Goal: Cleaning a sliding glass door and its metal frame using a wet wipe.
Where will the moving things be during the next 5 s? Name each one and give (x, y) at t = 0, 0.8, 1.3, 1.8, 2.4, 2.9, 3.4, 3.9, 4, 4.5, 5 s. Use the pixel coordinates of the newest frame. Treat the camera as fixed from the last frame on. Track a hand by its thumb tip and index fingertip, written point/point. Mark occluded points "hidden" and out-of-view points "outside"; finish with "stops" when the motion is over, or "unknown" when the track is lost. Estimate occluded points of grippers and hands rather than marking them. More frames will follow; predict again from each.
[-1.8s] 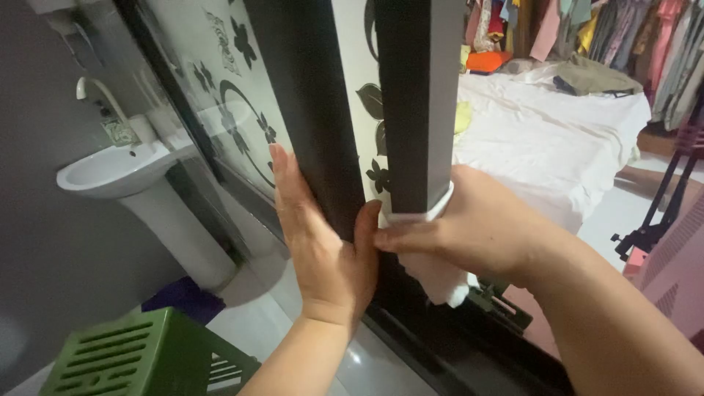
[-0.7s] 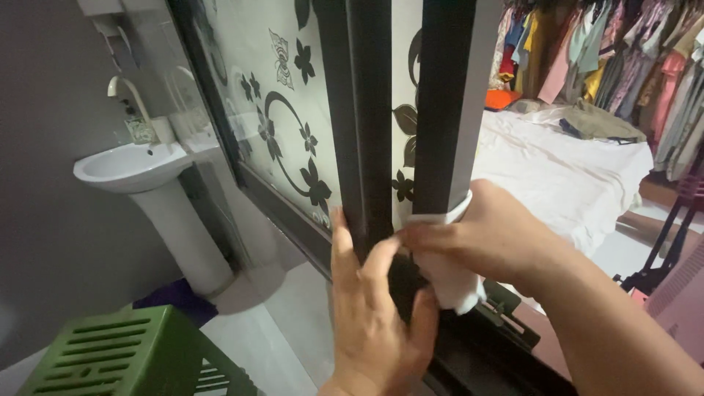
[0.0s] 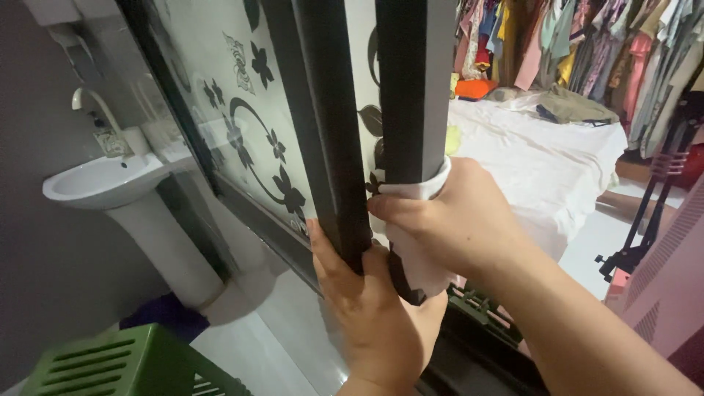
white wet wipe: (416, 229) outside outside outside outside outside outside outside outside (423, 176) (421, 60)
left hand: (443, 275)/(388, 257) (436, 288)/(387, 251) (433, 285)/(385, 253) (432, 283)/(383, 249) (433, 282)/(383, 247) (433, 287)/(386, 253) (436, 282)/(388, 251) (435, 277)/(392, 248) (437, 275)/(389, 252) (445, 282)/(398, 248) (452, 280)/(397, 248)
right hand: (376, 201)/(386, 201) outside outside outside (477, 117)/(477, 113) (513, 151)/(511, 142) (492, 41)/(492, 29) outside outside (397, 167)/(428, 115) (390, 49)/outside

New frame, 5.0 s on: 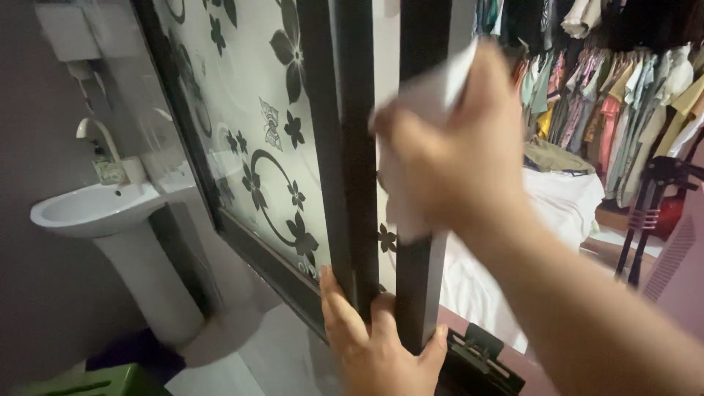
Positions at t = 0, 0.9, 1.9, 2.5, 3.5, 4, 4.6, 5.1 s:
white wet wipe: (416, 132) (406, 118) (404, 201) (403, 230) (406, 256) (416, 288) (416, 231) (414, 196)
left hand: (440, 330)/(387, 296) (437, 332)/(385, 303) (436, 328)/(378, 282) (434, 327)/(379, 291) (433, 343)/(382, 295) (414, 313)/(375, 279) (447, 333)/(380, 292) (445, 330)/(388, 300)
right hand: (389, 121)/(433, 75) (393, 78)/(429, 44) (376, 173)/(400, 138) (385, 208)/(394, 180) (387, 233)/(395, 211) (387, 280)/(401, 246) (390, 218)/(420, 179) (389, 182)/(409, 150)

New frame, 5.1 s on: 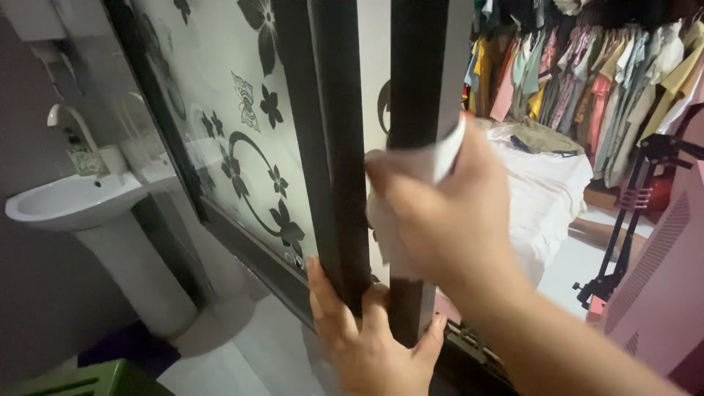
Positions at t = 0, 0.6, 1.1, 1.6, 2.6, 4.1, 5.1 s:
white wet wipe: (405, 181) (419, 267) (416, 235) (410, 240) (408, 126) (408, 272) (412, 250)
left hand: (441, 316)/(384, 289) (421, 309)/(376, 267) (445, 316)/(386, 273) (443, 314)/(383, 267) (441, 322)/(384, 289) (412, 297)/(369, 267) (416, 307)/(380, 267)
right hand: (379, 168)/(399, 135) (386, 262)/(397, 222) (393, 217)/(405, 193) (387, 221)/(396, 200) (381, 104)/(392, 92) (384, 270)/(396, 240) (388, 247)/(402, 213)

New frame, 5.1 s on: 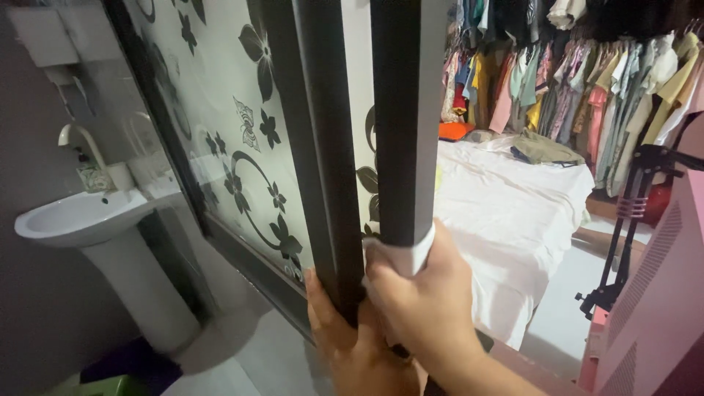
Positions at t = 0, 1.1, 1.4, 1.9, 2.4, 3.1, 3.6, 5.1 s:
white wet wipe: (401, 259) (397, 174) (399, 248) (396, 224) (403, 221) (398, 169) (400, 262) (393, 215)
left hand: (409, 315)/(372, 276) (432, 322)/(379, 292) (430, 328)/(373, 294) (430, 326)/(381, 286) (437, 333)/(384, 292) (435, 330)/(382, 288) (406, 318)/(368, 274) (429, 325)/(378, 296)
right hand: (377, 255)/(392, 221) (373, 171)/(390, 138) (380, 232)/(386, 210) (380, 210)/(385, 187) (385, 213)/(388, 185) (379, 156)/(385, 136) (376, 258)/(379, 236) (375, 207)/(385, 172)

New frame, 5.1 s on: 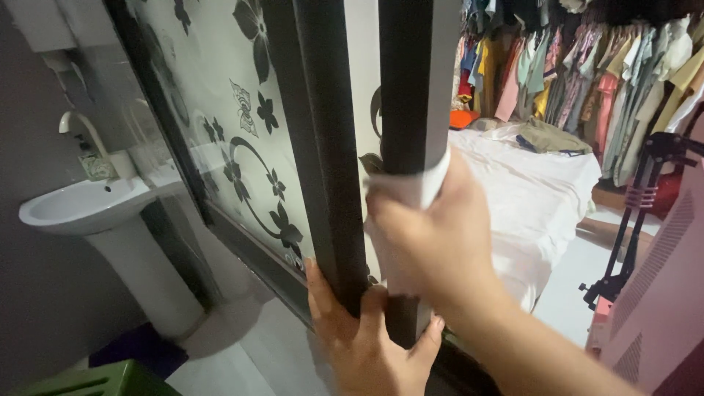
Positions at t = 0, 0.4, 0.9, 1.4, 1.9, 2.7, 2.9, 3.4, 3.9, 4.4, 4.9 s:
white wet wipe: (398, 207) (398, 263) (395, 190) (398, 267) (399, 189) (394, 194) (398, 215) (397, 245) (395, 236) (391, 233) (394, 245)
left hand: (436, 321)/(383, 291) (401, 301)/(362, 265) (438, 314)/(378, 279) (403, 298)/(360, 265) (439, 313)/(381, 295) (439, 316)/(383, 284) (434, 317)/(380, 287) (435, 312)/(373, 264) (432, 316)/(372, 269) (422, 323)/(368, 270) (420, 308)/(370, 265)
right hand: (380, 198)/(391, 161) (375, 260)/(380, 230) (373, 177)/(376, 155) (371, 267)/(374, 235) (372, 176)/(379, 157) (384, 179)/(386, 156) (377, 198)/(391, 170) (379, 246)/(382, 217) (372, 228)/(380, 192) (372, 221)/(374, 198) (373, 239)/(382, 210)

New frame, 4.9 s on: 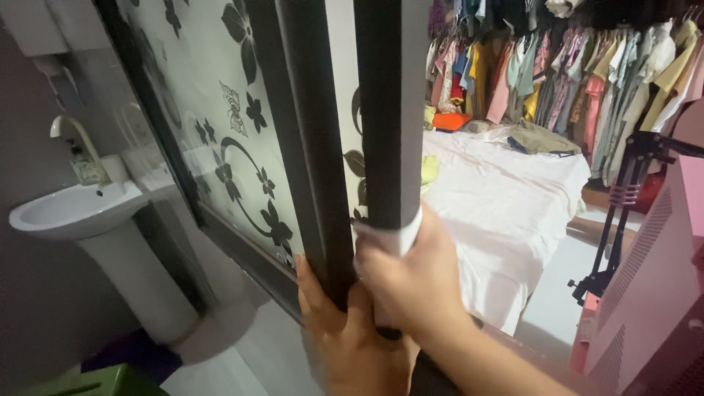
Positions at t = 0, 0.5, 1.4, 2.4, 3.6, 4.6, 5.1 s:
white wet wipe: (387, 244) (385, 236) (387, 256) (388, 241) (387, 205) (383, 231) (380, 236)
right hand: (366, 238)/(376, 209) (370, 230)/(370, 209) (364, 254)/(369, 233) (368, 244)/(370, 224) (372, 184)/(370, 167) (367, 219)/(363, 200) (364, 231)/(363, 222)

